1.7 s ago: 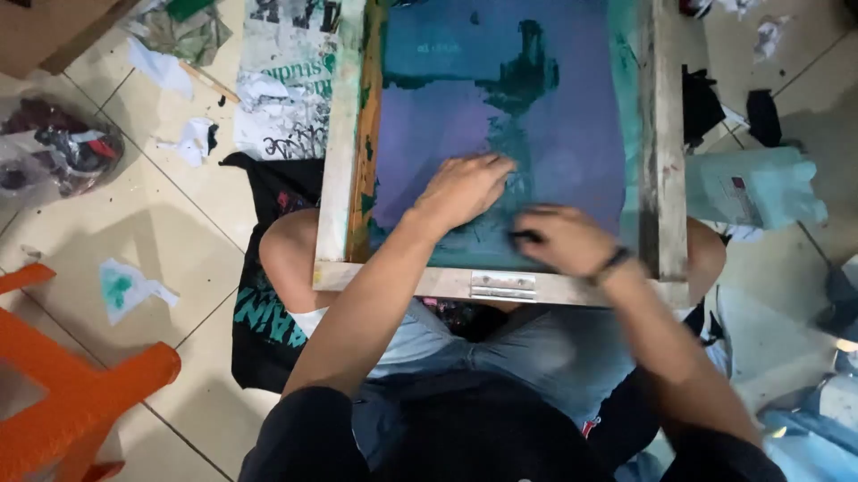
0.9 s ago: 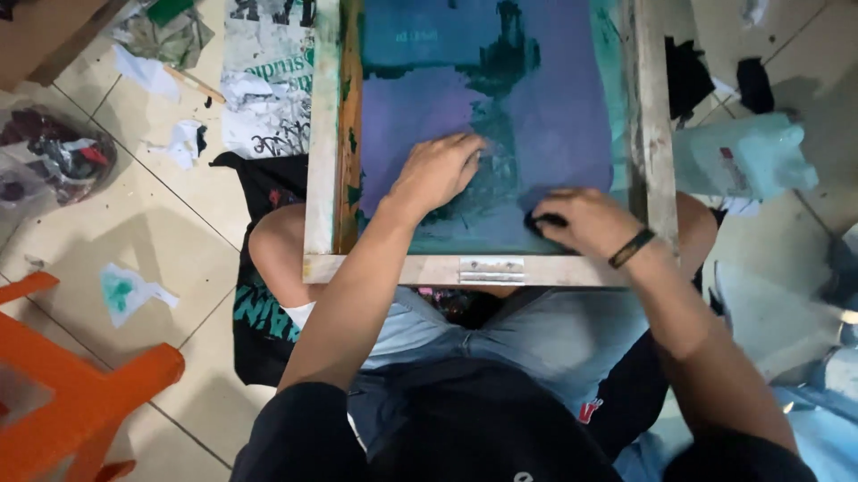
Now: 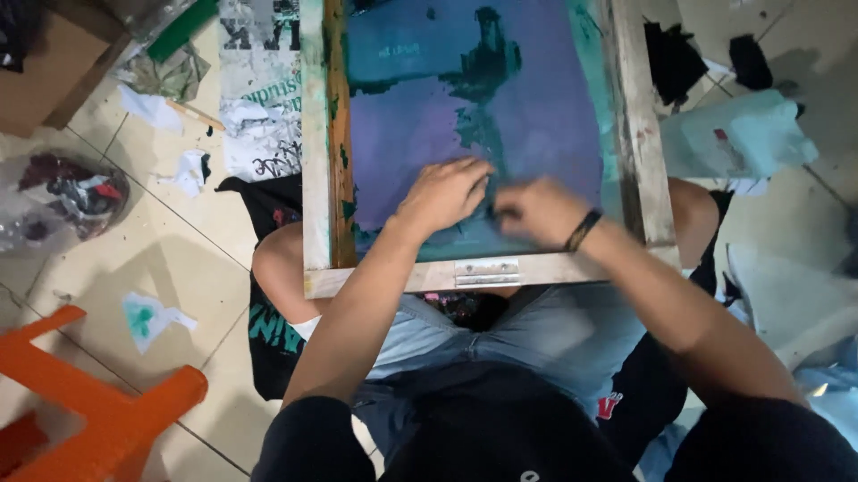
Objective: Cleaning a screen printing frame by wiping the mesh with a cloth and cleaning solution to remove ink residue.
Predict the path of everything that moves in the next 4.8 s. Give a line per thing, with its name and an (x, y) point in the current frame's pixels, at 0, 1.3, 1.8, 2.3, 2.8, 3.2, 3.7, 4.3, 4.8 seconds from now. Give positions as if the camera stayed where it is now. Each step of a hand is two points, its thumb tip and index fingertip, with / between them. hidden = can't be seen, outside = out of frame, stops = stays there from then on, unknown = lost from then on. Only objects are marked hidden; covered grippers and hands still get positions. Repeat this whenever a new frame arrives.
black cleaning cloth: (503, 214) (515, 189) (501, 227) (516, 195) (511, 212) (512, 195) (500, 226) (499, 210) (496, 227)
right hand: (500, 227)/(490, 213) (515, 198)/(513, 185) (498, 238)/(487, 222) (513, 207)/(508, 194) (506, 222)/(498, 209) (509, 204)/(507, 192) (500, 237)/(492, 226) (497, 227)/(490, 213) (493, 240)/(485, 226)

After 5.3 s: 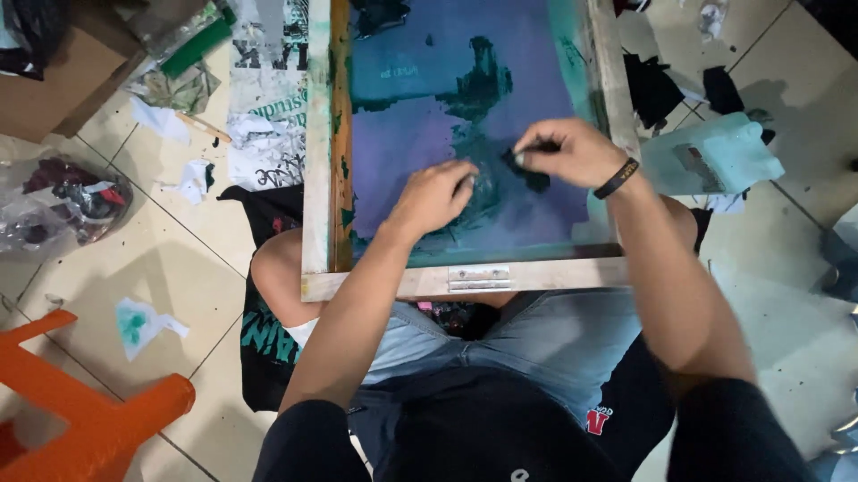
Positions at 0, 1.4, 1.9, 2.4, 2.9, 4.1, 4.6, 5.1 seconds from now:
black cleaning cloth: (532, 165) (534, 136) (545, 131) (516, 242) (524, 209) (528, 192) (529, 234) (569, 106)
left hand: (469, 178)/(478, 172) (502, 208)/(497, 158) (507, 214)/(504, 157) (501, 204)/(504, 148) (486, 189)/(489, 140) (480, 195)/(476, 156) (490, 197)/(495, 170) (475, 173)/(481, 149)
right hand: (520, 153)/(514, 149) (534, 125)/(532, 118) (545, 117)/(543, 114) (517, 247)/(505, 234) (520, 242)/(510, 226) (527, 194)/(519, 187) (532, 243)/(517, 230) (602, 96)/(605, 72)

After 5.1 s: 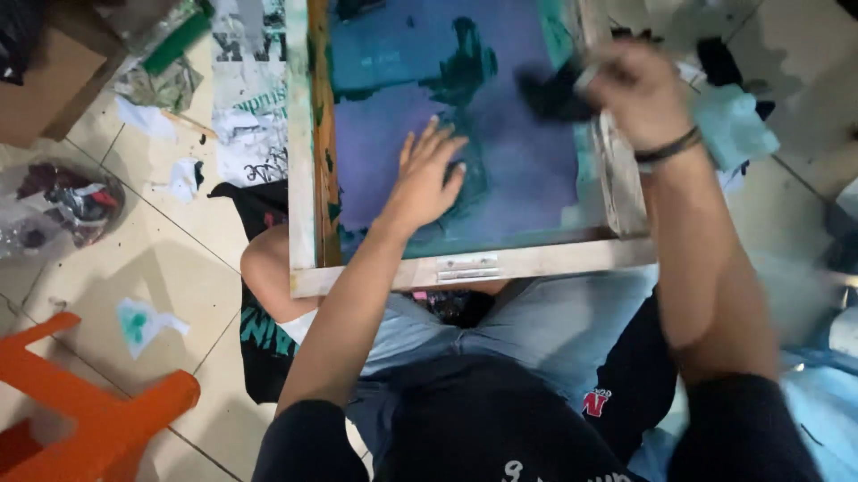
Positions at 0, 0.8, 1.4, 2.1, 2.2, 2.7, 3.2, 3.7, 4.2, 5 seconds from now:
black cleaning cloth: (554, 92) (555, 103) (560, 102) (559, 105) (562, 101) (558, 101) (532, 128) (426, 235) (435, 238) (440, 240)
left hand: (460, 166)/(466, 141) (504, 238)/(515, 201) (507, 238)/(514, 196) (438, 141)/(407, 94) (397, 127)/(347, 88) (451, 161)/(457, 132) (406, 141)/(416, 120) (366, 238)/(374, 222) (364, 237)/(368, 222) (376, 217)/(382, 199)
right hand: (587, 81)/(589, 56) (580, 86)/(570, 73) (571, 85)/(560, 72) (576, 80)/(568, 77) (585, 74)/(570, 77) (572, 81)/(566, 78) (535, 116)/(529, 101) (432, 250)/(422, 237) (443, 251)/(433, 240) (453, 246)/(431, 234)

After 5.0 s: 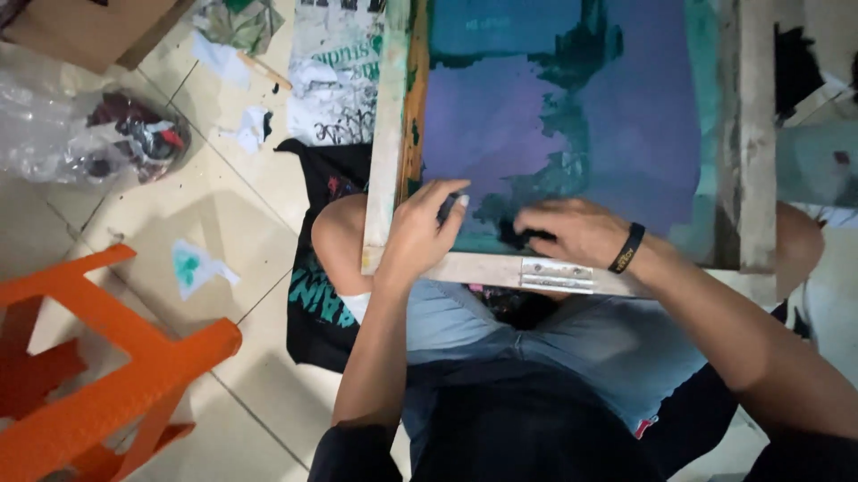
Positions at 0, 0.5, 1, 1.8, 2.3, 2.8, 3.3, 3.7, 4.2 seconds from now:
black cleaning cloth: (520, 233) (456, 233) (438, 227) (530, 231) (429, 218) (493, 206) (586, 118) (560, 146) (606, 108)
left hand: (465, 202)/(473, 182) (424, 191)/(441, 177) (420, 188)/(438, 175) (392, 184)/(415, 179) (398, 183)/(409, 171) (423, 220)/(431, 190) (459, 247)/(440, 212) (477, 200)/(463, 155) (496, 100)/(470, 66)
right hand: (533, 242)/(511, 226) (458, 250)/(463, 245) (434, 246)/(436, 229) (533, 243)/(520, 225) (422, 231)/(425, 220) (495, 217)/(482, 202) (580, 127)/(584, 110) (565, 156)/(558, 132) (622, 105)/(628, 85)

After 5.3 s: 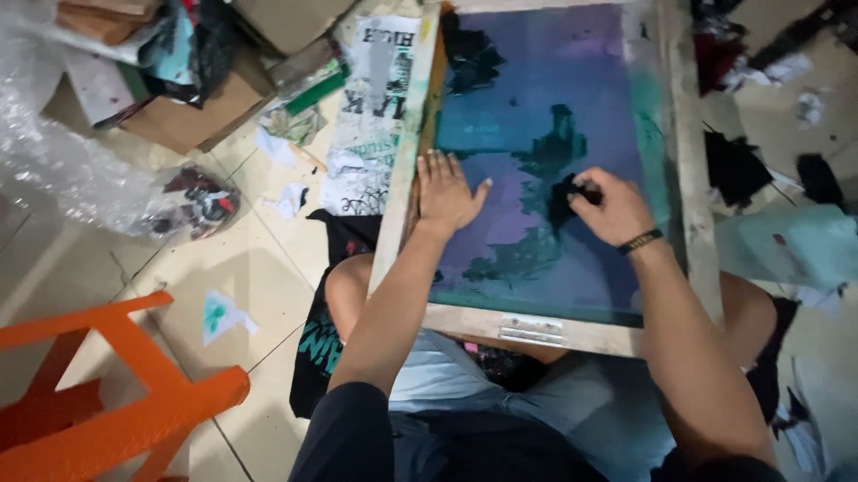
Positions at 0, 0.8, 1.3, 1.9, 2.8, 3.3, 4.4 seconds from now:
black cleaning cloth: (571, 197) (592, 177) (565, 191) (558, 196) (564, 191) (566, 191) (496, 222)
left hand: (490, 182)/(451, 157) (442, 186)/(433, 169) (466, 177)/(444, 155) (453, 175)/(446, 169) (468, 193)/(464, 166) (470, 191)/(462, 165) (437, 156)/(438, 155)
right hand: (573, 199)/(576, 182) (597, 178)/(598, 167) (571, 195)/(573, 180) (561, 204)/(562, 189) (575, 193)/(577, 181) (577, 192)/(580, 180) (501, 228)/(496, 211)

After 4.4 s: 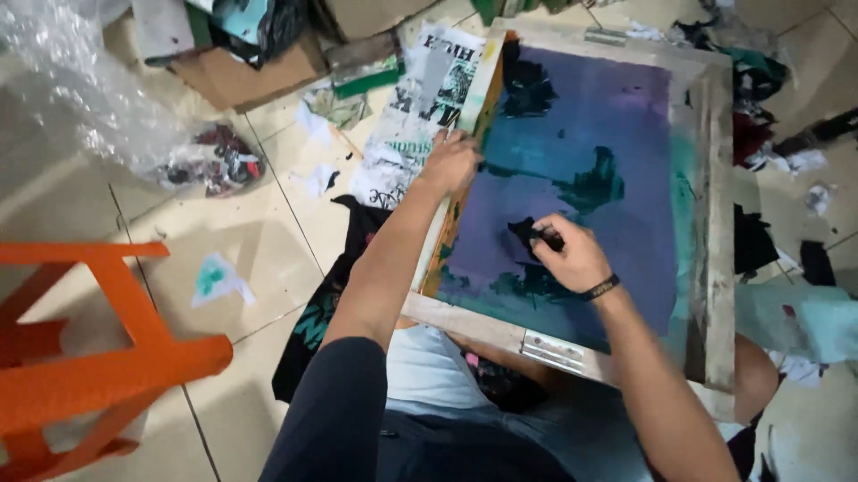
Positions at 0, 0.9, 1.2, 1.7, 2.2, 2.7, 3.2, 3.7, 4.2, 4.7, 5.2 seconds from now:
black cleaning cloth: (532, 236) (579, 219) (581, 219) (554, 230) (528, 240) (532, 238) (533, 238) (536, 237) (535, 235) (535, 235) (554, 226)
left hand: (476, 165)/(476, 164) (480, 156)/(477, 167) (479, 154)/(475, 164) (479, 158)/(479, 164) (485, 153)/(484, 156) (480, 154)/(477, 163) (479, 159)/(484, 151) (481, 162)/(481, 160) (478, 149)/(480, 151) (489, 148)/(487, 149) (531, 191)/(501, 167)
right hand: (537, 242)/(534, 226) (583, 225)/(588, 214) (586, 223)/(592, 212) (555, 235)/(555, 221) (530, 252)/(530, 239) (533, 249)/(534, 234) (536, 248)/(537, 233) (538, 247)/(537, 232) (538, 245)/(537, 231) (539, 245)/(538, 231) (555, 232)/(557, 219)

